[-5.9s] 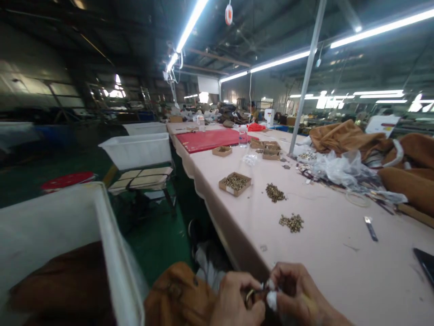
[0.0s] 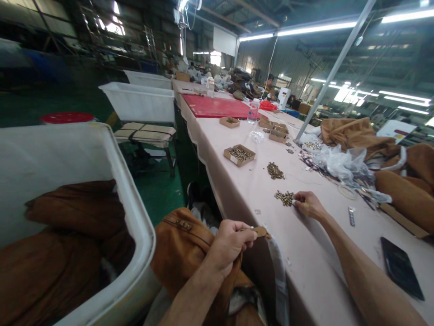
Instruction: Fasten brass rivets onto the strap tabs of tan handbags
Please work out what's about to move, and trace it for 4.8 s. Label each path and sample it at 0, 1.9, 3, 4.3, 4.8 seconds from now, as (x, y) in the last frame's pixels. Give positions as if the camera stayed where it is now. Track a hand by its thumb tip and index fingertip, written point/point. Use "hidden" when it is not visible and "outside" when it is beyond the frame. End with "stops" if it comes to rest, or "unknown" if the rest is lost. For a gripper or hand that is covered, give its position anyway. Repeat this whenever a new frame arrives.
tan handbag with wrapped strap: (193, 263) hidden (211, 281) (197, 248) (182, 245)
brass rivet cap: (293, 200) (290, 188) (274, 237) hidden hidden
right hand: (291, 200)/(296, 203) (291, 192)/(291, 196) (280, 242)/(279, 242) (273, 237)/(270, 227) (270, 252)/(260, 243)

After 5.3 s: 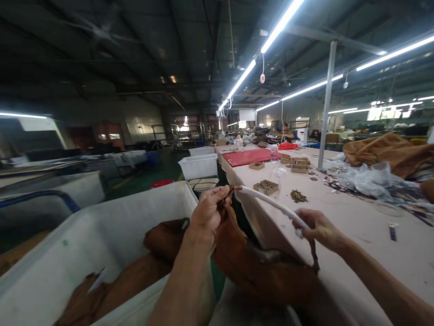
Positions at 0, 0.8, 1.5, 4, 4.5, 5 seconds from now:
tan handbag with wrapped strap: (261, 270) (262, 277) (251, 253) hidden (255, 239) (253, 248)
right hand: (299, 236)/(294, 226) (307, 211)/(303, 203) (288, 215)/(286, 214) unknown

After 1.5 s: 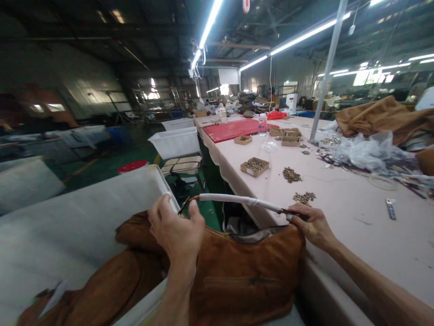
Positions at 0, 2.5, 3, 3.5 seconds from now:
tan handbag with wrapped strap: (244, 276) hidden (248, 254) (246, 270)

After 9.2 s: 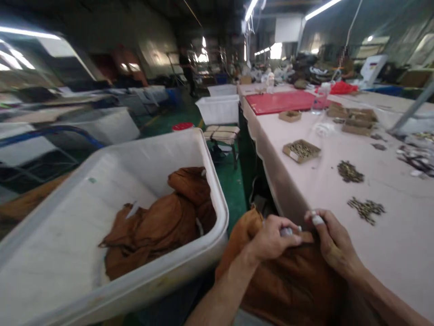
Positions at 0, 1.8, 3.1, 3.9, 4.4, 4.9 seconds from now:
tan handbag with wrapped strap: (285, 281) (268, 247) hidden hidden (298, 284) (300, 280)
brass rivet cap: hidden hidden (380, 198) (397, 178) (327, 221) (336, 216)
left hand: (310, 251)/(306, 241) (307, 243)/(299, 236) unknown
right hand: (321, 223)/(314, 224) (308, 241)/(310, 242) (378, 198)/(385, 202) (383, 181)/(380, 185) (338, 222)/(326, 228) (340, 220)/(333, 230)

